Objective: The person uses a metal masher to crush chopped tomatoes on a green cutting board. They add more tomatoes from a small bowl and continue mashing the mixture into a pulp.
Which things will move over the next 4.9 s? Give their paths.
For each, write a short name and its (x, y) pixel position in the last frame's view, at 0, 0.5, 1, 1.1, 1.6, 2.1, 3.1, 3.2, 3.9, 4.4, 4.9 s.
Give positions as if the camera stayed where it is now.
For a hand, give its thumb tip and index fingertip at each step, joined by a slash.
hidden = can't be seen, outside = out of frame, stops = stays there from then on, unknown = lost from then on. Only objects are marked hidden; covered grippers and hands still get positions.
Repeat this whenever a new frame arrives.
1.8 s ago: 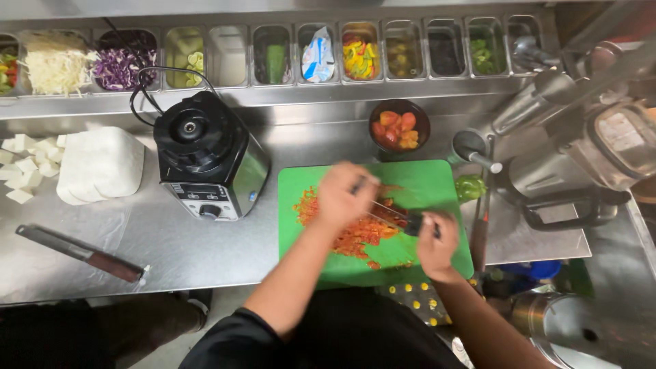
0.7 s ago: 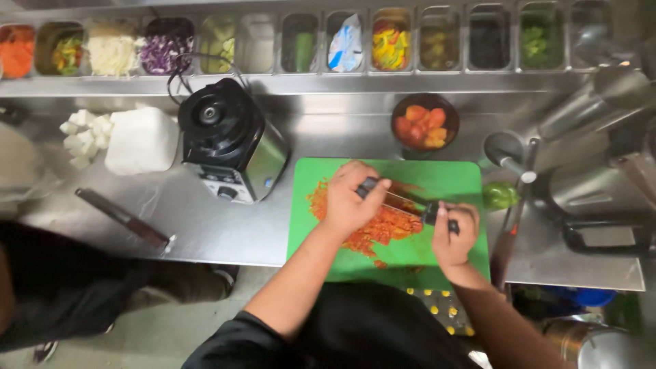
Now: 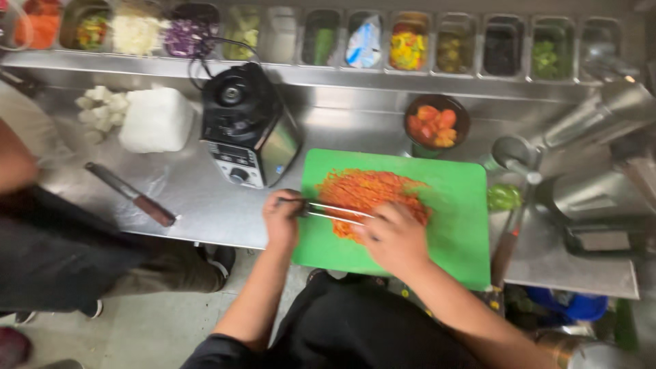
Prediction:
double-bladed mezzaluna chopper with black handles: (336, 213) (377, 228) (348, 242) (353, 236) (400, 219) (385, 194) (365, 177) (389, 194) (393, 204) (399, 216) (397, 216)
left hand: (302, 203)/(297, 196) (341, 208)/(337, 201) (318, 207)/(314, 203) (326, 197)/(322, 195) (371, 187)/(365, 183) (364, 163)/(358, 161) (338, 149)/(336, 147) (363, 163)/(356, 160) (360, 177)/(351, 174) (366, 190)/(357, 188) (368, 188)/(358, 186)
right hand: (367, 231)/(376, 233) (405, 241)/(413, 244) (375, 265)/(384, 268) (380, 255)/(391, 260) (432, 228)/(433, 231) (422, 192)/(429, 199) (399, 182)/(411, 187) (418, 202)/(427, 209) (421, 213)/(429, 220) (422, 227)/(432, 235) (419, 231)/(428, 236)

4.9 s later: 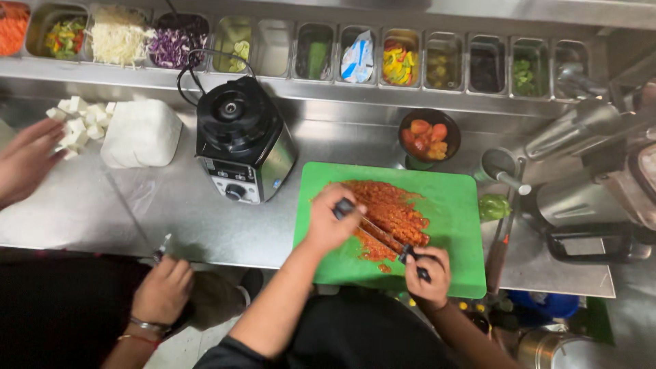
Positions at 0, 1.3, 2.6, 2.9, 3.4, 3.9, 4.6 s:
double-bladed mezzaluna chopper with black handles: (380, 236) (354, 186) (396, 225) (347, 208) (334, 207) (332, 209) (354, 239)
left hand: (350, 208)/(340, 206) (326, 154)/(323, 156) (357, 200)/(347, 197) (313, 185)/(309, 184) (308, 182)/(304, 181) (304, 187)/(302, 184) (330, 203)/(323, 199)
right hand: (402, 250)/(412, 255) (392, 198)/(400, 195) (422, 232)/(433, 231) (385, 218)/(393, 213) (376, 222)/(385, 215) (368, 228)/(375, 225) (381, 248)/(389, 245)

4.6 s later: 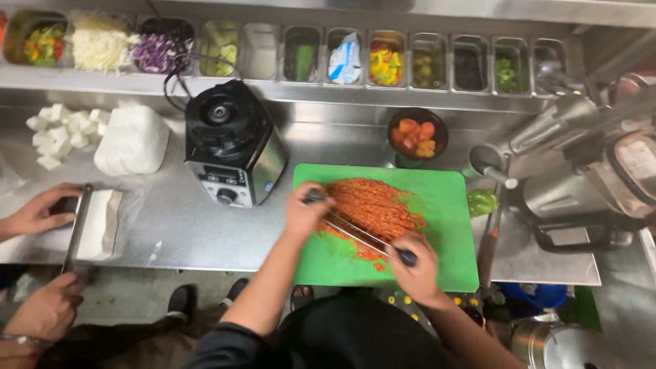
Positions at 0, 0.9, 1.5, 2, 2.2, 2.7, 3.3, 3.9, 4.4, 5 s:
double-bladed mezzaluna chopper with black handles: (358, 235) (345, 210) (357, 189) (362, 196) (403, 221) (396, 200) (418, 231) (443, 256) (388, 218) (402, 274)
left hand: (331, 200)/(324, 197) (319, 182)/(314, 180) (320, 149)/(322, 156) (329, 153)/(333, 155) (379, 179)/(380, 176) (367, 164)/(367, 161) (392, 193)/(394, 192) (428, 195)/(424, 193) (395, 171)/(396, 164) (362, 228)/(353, 233)
right hand: (386, 243)/(395, 240) (384, 215)/(396, 215) (399, 184)/(410, 197) (397, 192)/(410, 200) (433, 214)/(436, 224) (427, 198)/(433, 209) (436, 242)/(440, 249) (470, 276)/(478, 287) (384, 267)/(386, 269) (451, 267)/(453, 265)

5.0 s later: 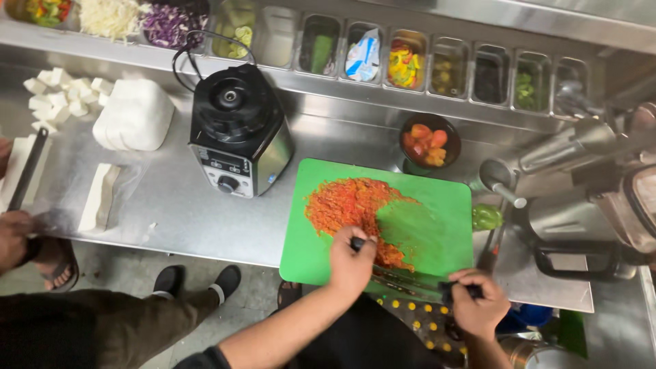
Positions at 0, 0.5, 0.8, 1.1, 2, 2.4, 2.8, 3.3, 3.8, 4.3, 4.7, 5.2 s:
double-bladed mezzaluna chopper with black handles: (408, 283) (351, 205) (399, 227) (323, 198) (386, 245) (395, 247) (356, 203) (349, 190) (351, 208) (335, 188) (336, 193) (350, 184)
left hand: (371, 233)/(362, 238) (313, 166)/(308, 177) (368, 197)/(364, 198) (295, 165)/(297, 171) (359, 200)/(358, 200) (378, 200)/(375, 198) (331, 158)/(331, 163) (324, 148)/(325, 152) (316, 169)/(315, 174) (313, 227)/(306, 216) (341, 251)/(328, 232) (312, 213)/(316, 196)
right hand: (457, 278)/(460, 277) (398, 189)/(404, 194) (430, 218)/(428, 221) (362, 203)/(373, 209) (409, 256)/(415, 259) (417, 253)/(422, 258) (392, 206)/(403, 210) (382, 197)/(390, 202) (392, 208)/(395, 204) (350, 147)/(350, 143) (331, 139)/(334, 138) (389, 153)/(391, 153)

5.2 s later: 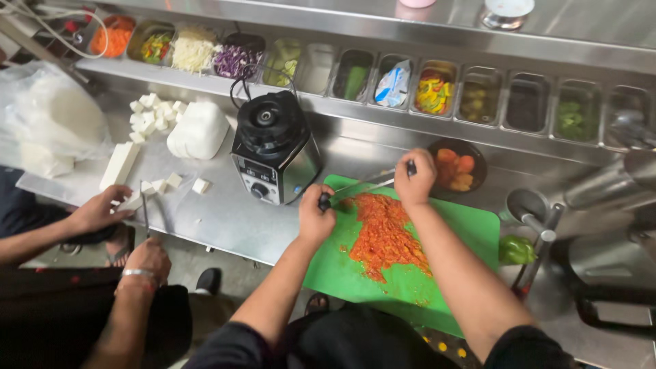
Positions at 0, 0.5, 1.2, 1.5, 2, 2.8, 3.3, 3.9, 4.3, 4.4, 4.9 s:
double-bladed mezzaluna chopper with black handles: (364, 187) (384, 208) (345, 213) (390, 245) (364, 243) (349, 228) (360, 236) (365, 214) (401, 226) (405, 209) (371, 212)
left hand: (327, 210)/(330, 195) (350, 194)/(352, 190) (328, 176)/(326, 182) (369, 209)/(366, 208) (358, 199)/(353, 196) (346, 181)/(340, 182) (353, 189)/(349, 188) (355, 171)/(351, 169) (388, 176)/(382, 173) (383, 163)/(378, 162) (342, 176)/(340, 176)
right hand: (406, 160)/(407, 160) (422, 208)/(426, 208) (373, 215)/(384, 222) (404, 255)/(407, 261) (380, 263)/(383, 267) (374, 251)/(380, 254) (379, 259)/(386, 264) (397, 230)/(404, 236) (429, 243)/(437, 248) (435, 231)/(442, 236) (399, 236)/(408, 240)

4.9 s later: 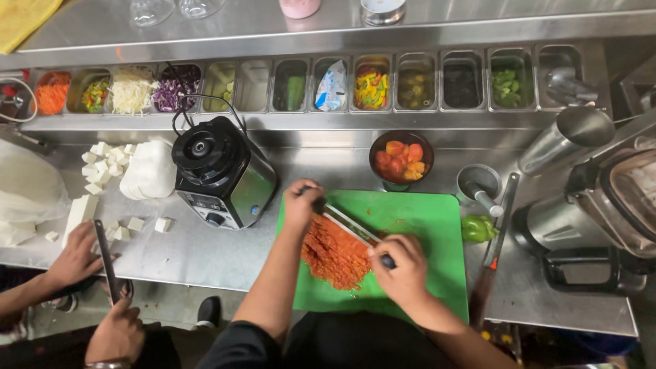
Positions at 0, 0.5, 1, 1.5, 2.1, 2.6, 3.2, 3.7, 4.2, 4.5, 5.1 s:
double-bladed mezzaluna chopper with black handles: (346, 225) (370, 255) (356, 263) (338, 249) (335, 237) (336, 233) (332, 231) (329, 237) (341, 235) (338, 235) (329, 239)
left hand: (318, 191)/(315, 191) (353, 209)/(345, 206) (345, 216)/(335, 215) (323, 207)/(313, 209) (298, 208)/(293, 211) (295, 206)/(291, 208) (290, 208)/(286, 210) (289, 215)/(286, 216) (296, 213)/(293, 214) (296, 213)/(292, 218) (295, 221)/(288, 225)
right hand: (371, 249)/(380, 252) (384, 273)/(389, 277) (367, 289)/(373, 291) (358, 271)/(363, 271) (533, 240)/(470, 211) (557, 249)/(493, 222) (556, 243)/(507, 221) (547, 350)/(569, 327) (483, 355)/(489, 345) (421, 351)/(431, 340) (374, 291)/(391, 251)

